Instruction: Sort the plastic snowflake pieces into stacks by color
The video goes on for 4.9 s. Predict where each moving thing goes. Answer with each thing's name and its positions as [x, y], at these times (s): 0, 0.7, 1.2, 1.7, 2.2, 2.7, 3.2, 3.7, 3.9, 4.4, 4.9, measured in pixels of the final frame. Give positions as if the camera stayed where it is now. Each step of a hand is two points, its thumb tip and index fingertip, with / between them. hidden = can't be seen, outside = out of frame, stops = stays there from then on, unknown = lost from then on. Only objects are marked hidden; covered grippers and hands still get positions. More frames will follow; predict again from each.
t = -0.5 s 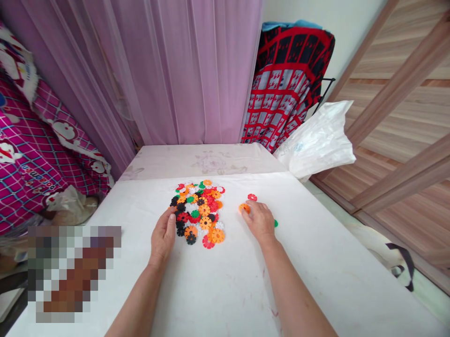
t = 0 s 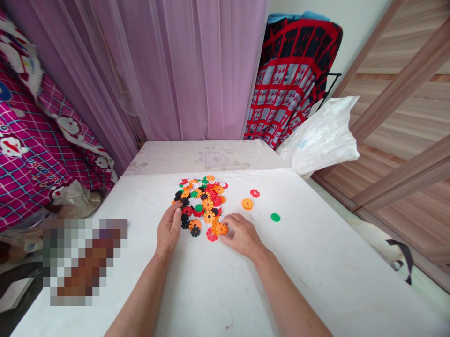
orange snowflake piece: [223, 228] [249, 200] [248, 200] [247, 202] [247, 202] [247, 202] hidden hidden hidden hidden hidden
orange snowflake piece: hidden [216, 228] [216, 228] [216, 228] [216, 227] [215, 227] [238, 204] [248, 201] stops
right hand: [224, 233]/[222, 227] [247, 204]/[251, 193] [246, 204]/[251, 191] [247, 203]/[248, 193] [219, 232]/[217, 227] [215, 234]/[215, 224] [238, 210]/[243, 199] [248, 204]/[253, 193] [249, 204]/[253, 194] [224, 214]/[221, 215] [210, 221]/[209, 211]

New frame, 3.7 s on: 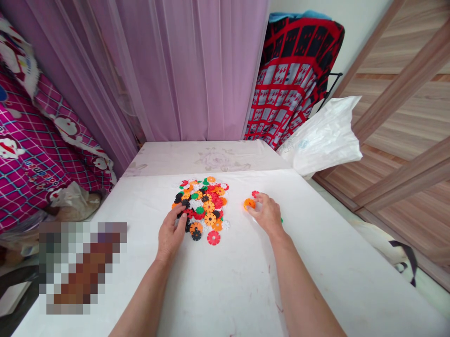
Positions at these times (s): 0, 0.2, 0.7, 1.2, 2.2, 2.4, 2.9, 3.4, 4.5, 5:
orange snowflake piece: [210, 219] [210, 219] [210, 219] [212, 218] [251, 201] [251, 202] stops
orange snowflake piece: [217, 225] [217, 225] [217, 225] [217, 225] [217, 225] [217, 225] [217, 225] [216, 224] [226, 218] [228, 218]
right hand: [250, 206]/[255, 195] [251, 206]/[255, 196] [226, 217]/[223, 217] [212, 224]/[210, 213] [250, 203]/[254, 195] [252, 205]/[256, 197] [250, 204]/[252, 198] [219, 225]/[220, 222] [233, 214]/[230, 214] [227, 220]/[229, 214]

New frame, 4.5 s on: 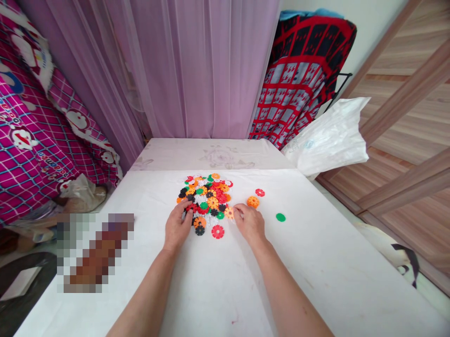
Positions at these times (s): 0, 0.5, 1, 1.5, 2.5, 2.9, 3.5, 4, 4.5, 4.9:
orange snowflake piece: [229, 213] [232, 213] [257, 199] [254, 200] stops
red snowflake piece: [218, 231] [218, 231] [218, 231] [218, 231] [218, 231] [218, 231] [217, 229] [218, 233] [235, 233] [243, 219]
left hand: [190, 210]/[192, 203] [190, 210]/[192, 203] [190, 210]/[192, 203] [190, 210]/[192, 203] [188, 211]/[192, 205] [194, 224]/[196, 213] [194, 229]/[199, 220] [197, 231]/[201, 222] stops
right hand: [236, 210]/[233, 209] [230, 216]/[232, 210] [256, 202]/[261, 193] [254, 202]/[258, 192] [230, 221]/[226, 222] [232, 229]/[228, 230] [218, 235]/[222, 222] [217, 234]/[220, 231] [236, 234]/[238, 233] [244, 221]/[244, 218]

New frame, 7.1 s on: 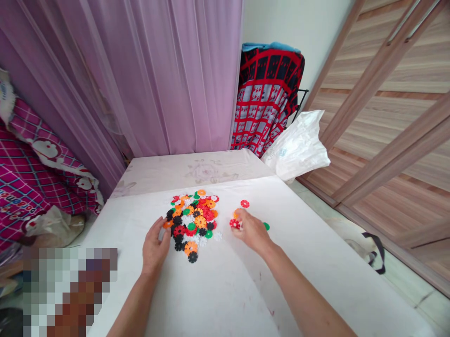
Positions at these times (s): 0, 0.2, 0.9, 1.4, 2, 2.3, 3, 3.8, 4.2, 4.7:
red snowflake piece: [236, 224] [248, 201] [244, 202] [245, 204] [245, 204] [245, 204] [245, 204] hidden hidden hidden
red snowflake piece: hidden hidden hidden [215, 199] [215, 199] [214, 199] [234, 191] [245, 202] stops
right hand: [235, 226]/[236, 214] [247, 205]/[250, 195] [245, 205]/[244, 195] [248, 200]/[245, 195] [220, 202]/[212, 192] [217, 203]/[210, 191] [235, 195]/[229, 177] [246, 205]/[241, 188] [244, 205]/[238, 198] [221, 241]/[217, 234]

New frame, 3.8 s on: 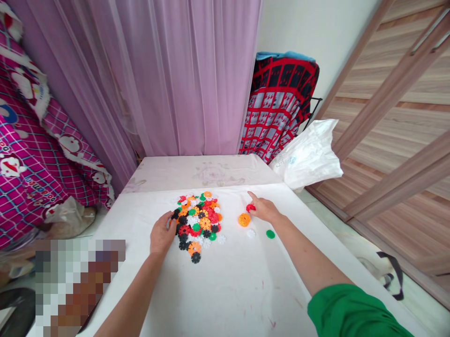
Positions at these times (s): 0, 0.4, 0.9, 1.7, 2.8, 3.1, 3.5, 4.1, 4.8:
white snowflake piece: [221, 240] [221, 240] [223, 239] [253, 231] stops
left hand: [173, 220]/[174, 213] [173, 219]/[174, 213] [173, 220]/[175, 213] [173, 219]/[174, 213] [172, 223]/[175, 217] [173, 234]/[177, 225] [178, 245]/[180, 235] [177, 246]/[180, 236] [178, 249]/[182, 242]
right hand: [252, 210]/[248, 193] [250, 210]/[244, 202] [225, 244]/[221, 237] [254, 235]/[256, 223] [229, 247]/[223, 246] [229, 246]/[224, 245] [227, 247]/[222, 247] [227, 249]/[222, 249] [201, 264]/[202, 257]

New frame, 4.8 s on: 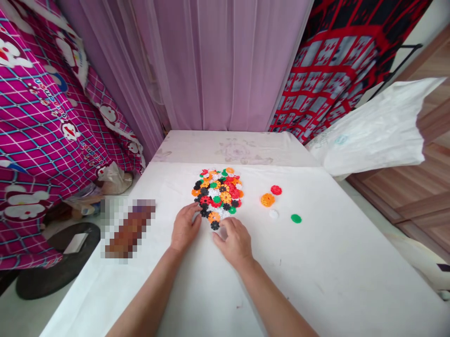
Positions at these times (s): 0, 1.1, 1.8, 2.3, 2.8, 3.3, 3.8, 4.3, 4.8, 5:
black snowflake piece: [215, 226] [248, 194] [252, 189] [253, 189] [253, 189] hidden hidden hidden hidden hidden
black snowflake piece: [235, 203] [235, 203] [235, 203] [235, 203] [238, 202] [253, 187] [253, 188] [252, 189] [252, 189] hidden
black snowflake piece: [226, 207] [226, 207] [226, 207] [226, 207] [226, 207] [226, 207] [226, 207] [226, 208] [231, 204] [251, 189]
right hand: [218, 231]/[220, 226] [248, 198]/[248, 192] [250, 198]/[247, 196] [236, 208]/[236, 204] [238, 205]/[240, 198] [257, 190]/[255, 182] [255, 191]/[254, 186] [229, 211]/[227, 207] [233, 205]/[232, 198] [250, 193]/[251, 185]

